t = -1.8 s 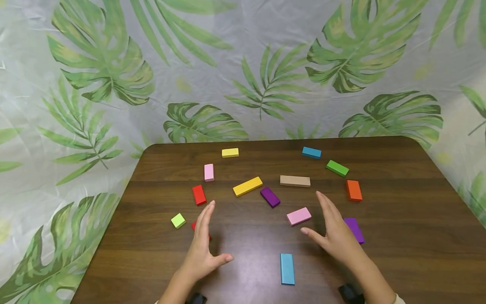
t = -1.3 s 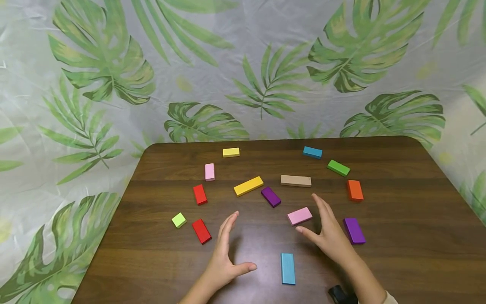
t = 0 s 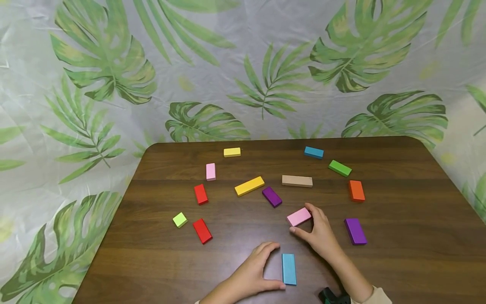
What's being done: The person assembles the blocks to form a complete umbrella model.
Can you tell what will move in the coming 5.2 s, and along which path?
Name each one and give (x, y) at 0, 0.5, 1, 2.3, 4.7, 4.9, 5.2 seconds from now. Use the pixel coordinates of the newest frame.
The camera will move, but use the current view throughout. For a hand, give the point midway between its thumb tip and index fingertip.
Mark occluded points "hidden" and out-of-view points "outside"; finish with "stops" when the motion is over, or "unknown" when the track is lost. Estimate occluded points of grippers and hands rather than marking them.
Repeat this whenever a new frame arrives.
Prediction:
light blue block: (289, 269) (289, 269) (288, 269) (277, 246) stops
pink block: (299, 217) (298, 217) (299, 217) (283, 213) (275, 218) stops
left hand: (285, 262) (291, 266) (290, 267) (280, 244) (278, 239) unknown
right hand: (300, 215) (299, 215) (300, 216) (287, 211) (280, 215) stops

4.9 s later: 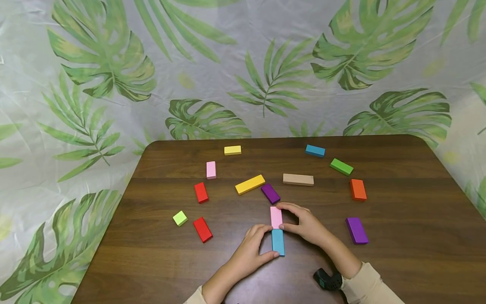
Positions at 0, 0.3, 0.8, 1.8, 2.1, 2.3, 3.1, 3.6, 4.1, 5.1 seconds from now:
right hand: (281, 215) (280, 215) (280, 215) (281, 225) unknown

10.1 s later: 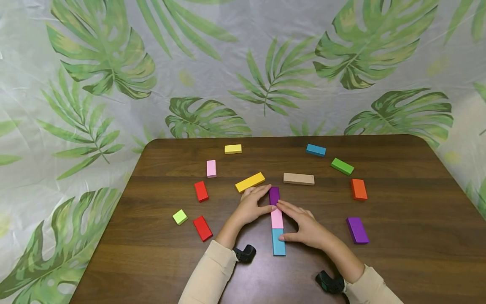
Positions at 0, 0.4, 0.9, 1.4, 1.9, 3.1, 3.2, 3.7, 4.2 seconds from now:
left hand: (276, 195) (275, 194) (270, 191) (261, 185) (252, 183) (252, 179) (252, 178) (256, 178) (257, 180)

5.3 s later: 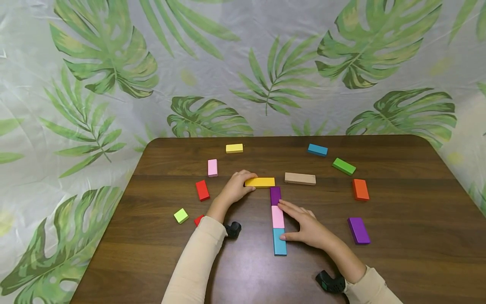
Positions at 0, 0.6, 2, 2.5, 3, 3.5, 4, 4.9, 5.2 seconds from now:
left hand: (260, 182) (261, 181) (277, 195) stops

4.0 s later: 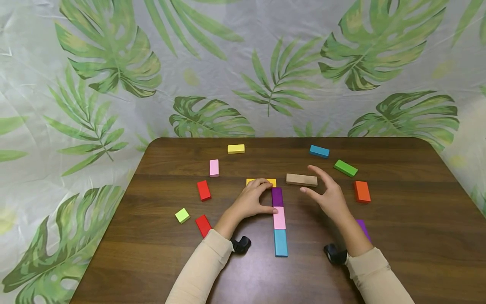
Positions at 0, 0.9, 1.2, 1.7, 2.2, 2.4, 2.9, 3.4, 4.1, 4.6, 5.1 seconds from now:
long tan wooden block: (301, 180) (301, 180) (301, 180) (301, 180) (300, 180) (299, 180) (294, 182) stops

